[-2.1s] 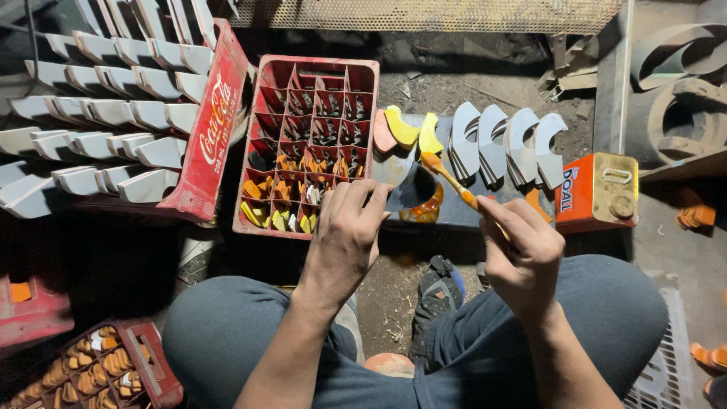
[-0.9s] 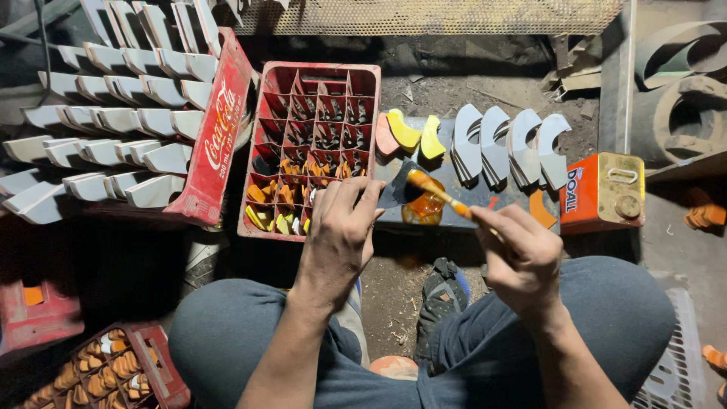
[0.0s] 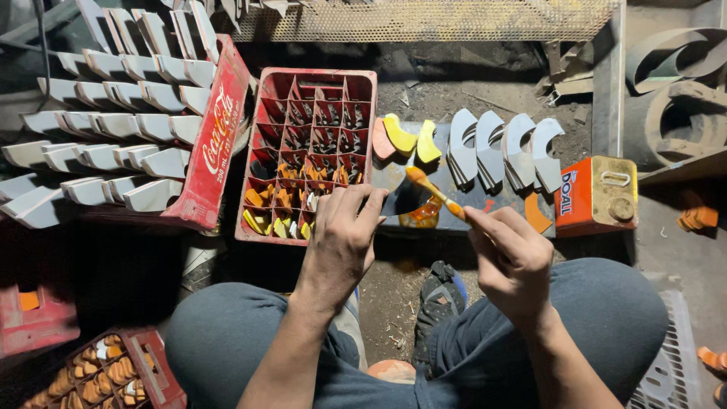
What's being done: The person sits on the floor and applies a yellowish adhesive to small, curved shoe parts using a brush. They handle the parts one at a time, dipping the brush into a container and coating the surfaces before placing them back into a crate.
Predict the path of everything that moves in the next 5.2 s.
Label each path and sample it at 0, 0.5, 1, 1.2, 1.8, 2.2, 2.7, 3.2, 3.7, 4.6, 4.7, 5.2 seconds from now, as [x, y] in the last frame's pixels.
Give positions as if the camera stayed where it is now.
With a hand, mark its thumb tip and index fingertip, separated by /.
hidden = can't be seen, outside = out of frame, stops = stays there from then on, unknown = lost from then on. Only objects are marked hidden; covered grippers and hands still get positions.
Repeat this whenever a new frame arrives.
glue-coated toothbrush: [454, 208] [461, 200] [457, 209] [463, 204] [518, 172] [506, 192] [460, 203] [456, 208] [451, 203] [444, 211] [464, 196] [445, 214]
stack of black curved shoe parts: [399, 200] [402, 196] [387, 191] [388, 190] [400, 193] [400, 185] [395, 187] [395, 188] [396, 192] [392, 190] [390, 187] [383, 182]
left hand: [380, 221]/[383, 186] [377, 222]/[383, 189] [372, 214]/[376, 185] [372, 215]/[374, 185] [377, 219]/[380, 187] [386, 205]/[406, 209] [375, 205]/[397, 210] [378, 205]/[401, 209] [383, 207]/[407, 217] [379, 204]/[400, 220] [374, 204]/[398, 211] [367, 202]/[392, 198]
right hand: [475, 229]/[468, 205] [479, 226]/[475, 201] [478, 231]/[472, 208] [482, 225]/[478, 204] [540, 219]/[542, 180] [518, 217]/[520, 196] [478, 223]/[476, 205] [474, 225]/[469, 208] [468, 222]/[469, 213] [465, 225]/[466, 219] [471, 221]/[471, 213] [463, 227]/[463, 221]

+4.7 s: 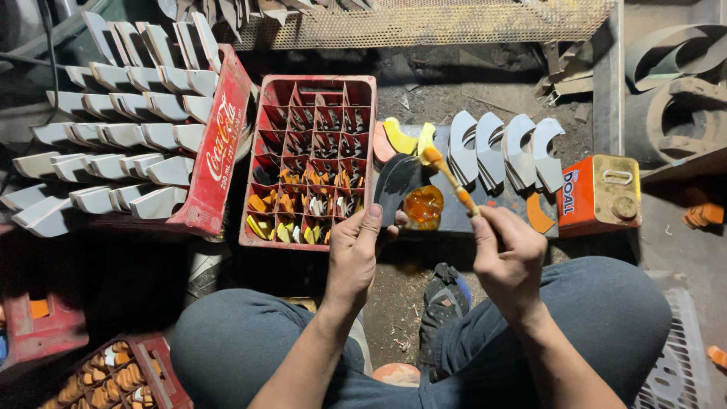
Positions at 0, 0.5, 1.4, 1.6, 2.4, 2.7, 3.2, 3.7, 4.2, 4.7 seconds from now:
glue-coated toothbrush: [465, 198] [446, 216] [474, 196] [455, 204] [460, 197] [459, 196] [537, 166] [472, 203] [508, 198] [497, 213]
stack of black curved shoe parts: [391, 190] [384, 185] [381, 184] [389, 189] [392, 189] [392, 190] [397, 191] [392, 192] [421, 209] [426, 241]
left hand: [375, 207]/[400, 214] [369, 205]/[394, 201] [363, 205]/[387, 205] [372, 209]/[397, 214] [376, 210]/[398, 216] [375, 210]/[398, 213] [379, 211]/[402, 222] [400, 221]/[408, 205] [440, 248]/[441, 210] [414, 270]/[436, 219]
right hand: [473, 222]/[472, 215] [465, 229]/[464, 223] [483, 219]/[483, 211] [471, 221]/[470, 214] [470, 219]/[470, 213] [469, 218]/[470, 209] [547, 182]/[546, 181] [440, 228]/[430, 221] [465, 225]/[461, 238] [462, 244]/[462, 252]

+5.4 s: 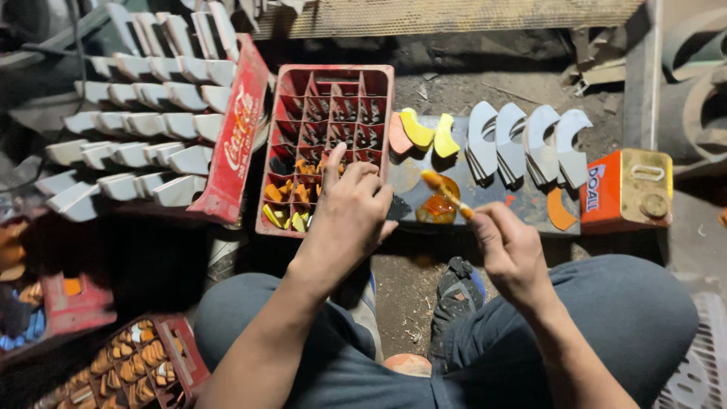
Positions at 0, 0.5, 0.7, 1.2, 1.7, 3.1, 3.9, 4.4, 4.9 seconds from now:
glue-coated toothbrush: [465, 210] [453, 208] [444, 218] [447, 215] [445, 216] [457, 195] [494, 181] [460, 200] [458, 210]
stack of black curved shoe parts: [391, 208] [390, 199] [387, 199] [392, 201] [393, 204] [403, 195] [411, 181] [402, 200] [400, 200]
left hand: [392, 227]/[384, 193] [393, 216]/[383, 184] [391, 218]/[382, 184] [391, 222]/[381, 191] [396, 225]/[387, 195] [399, 223]/[389, 197] [408, 211]/[399, 189] [376, 207]/[409, 208] [380, 207]/[411, 213]
right hand: [475, 219]/[473, 223] [462, 220]/[463, 234] [458, 222]/[466, 240] [459, 222]/[468, 238] [456, 222]/[463, 238] [466, 207]/[469, 227] [504, 195]/[498, 221] [474, 211]/[478, 231] [467, 219]/[471, 238]

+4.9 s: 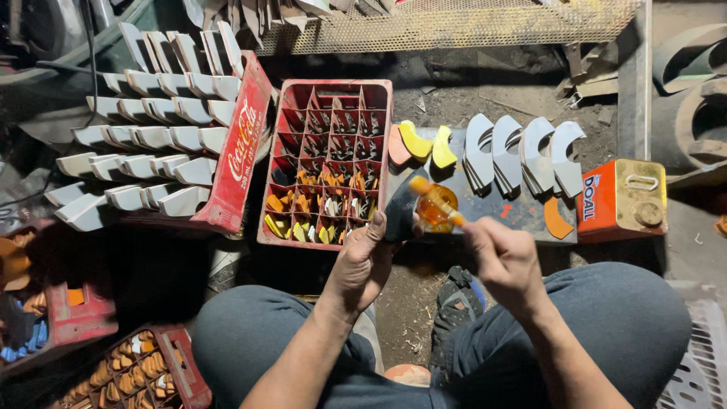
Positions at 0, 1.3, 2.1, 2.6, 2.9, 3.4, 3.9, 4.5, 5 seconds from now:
glue-coated toothbrush: [457, 219] [475, 207] [461, 230] [476, 215] [469, 214] [481, 213] [449, 228] [488, 200] [477, 219]
stack of black curved shoe parts: [400, 209] [401, 207] [399, 207] [402, 210] [401, 209] [405, 211] [408, 213] [416, 208] [405, 205]
left hand: [380, 217]/[410, 222] [377, 214]/[408, 222] [375, 213]/[408, 222] [375, 224]/[407, 233] [382, 214]/[408, 239] [380, 223]/[404, 244] [389, 222]/[418, 234] [405, 234]/[415, 232] [408, 234]/[390, 202]
right hand: [466, 228]/[469, 246] [486, 219]/[485, 237] [478, 234]/[479, 245] [493, 224]/[496, 240] [490, 222]/[494, 244] [489, 223]/[487, 240] [467, 229]/[475, 251] [495, 213]/[496, 240] [490, 226]/[493, 253]

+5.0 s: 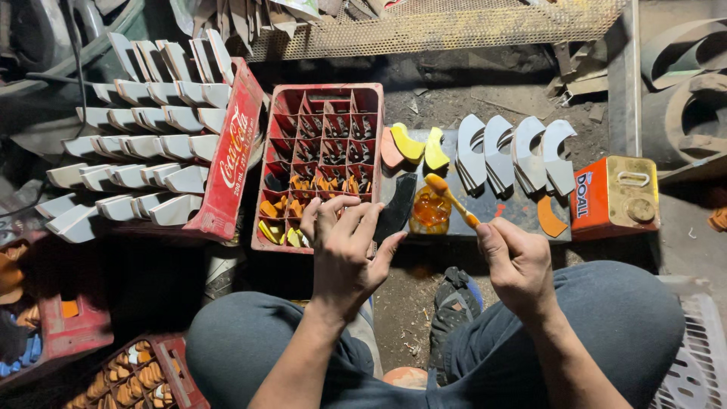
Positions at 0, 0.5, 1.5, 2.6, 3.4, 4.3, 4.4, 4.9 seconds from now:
glue-coated toothbrush: [470, 219] [464, 214] [451, 226] [439, 233] [450, 209] [448, 222] stops
stack of black curved shoe parts: [398, 208] [402, 219] [403, 225] [395, 226] [405, 205] [402, 216] [406, 218] [406, 239]
left hand: [401, 236]/[382, 205] [401, 244]/[386, 212] [401, 250]/[391, 217] [405, 245]/[361, 179] [398, 232]/[399, 187] [363, 227]/[389, 190] [344, 203]/[371, 181] [374, 215]/[380, 190]
right hand: [483, 227]/[487, 253] [472, 223]/[480, 242] [464, 230]/[478, 250] [454, 237]/[468, 256] [426, 242]/[422, 220] [424, 254]/[422, 234] [429, 257]/[424, 236] [434, 269]/[419, 239]

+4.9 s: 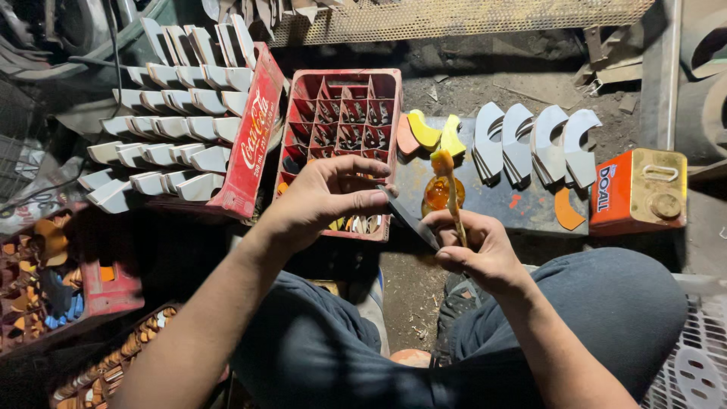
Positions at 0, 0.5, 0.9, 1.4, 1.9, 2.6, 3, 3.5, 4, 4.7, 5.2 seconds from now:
glue-coated toothbrush: [454, 209] [517, 168] [502, 172] [490, 177] [478, 185] [470, 191] [469, 192] [477, 188] [644, 159] [618, 182] [606, 185]
stack of black curved shoe parts: [412, 223] [312, 119] [294, 151] [299, 155] [300, 158] [299, 158] [297, 160] [296, 160] hidden hidden hidden
left hand: [380, 198]/[389, 174] [325, 136]/[329, 96] [292, 150]/[294, 118] [308, 162]/[306, 121] [310, 165]/[310, 115] [297, 164]/[313, 120] [298, 167]/[305, 120] [288, 163]/[293, 112] [413, 126]/[410, 99] [454, 129]/[431, 119] [443, 122]/[428, 116]
right hand: [439, 254]/[426, 225] [487, 214]/[472, 175] [479, 215]/[465, 182] [470, 220]/[459, 187] [461, 227]/[451, 198] [456, 234]/[449, 208] [455, 234]/[449, 208] [460, 232]/[455, 206] [606, 196]/[582, 189] [588, 224]/[563, 215] [577, 228]/[554, 218]

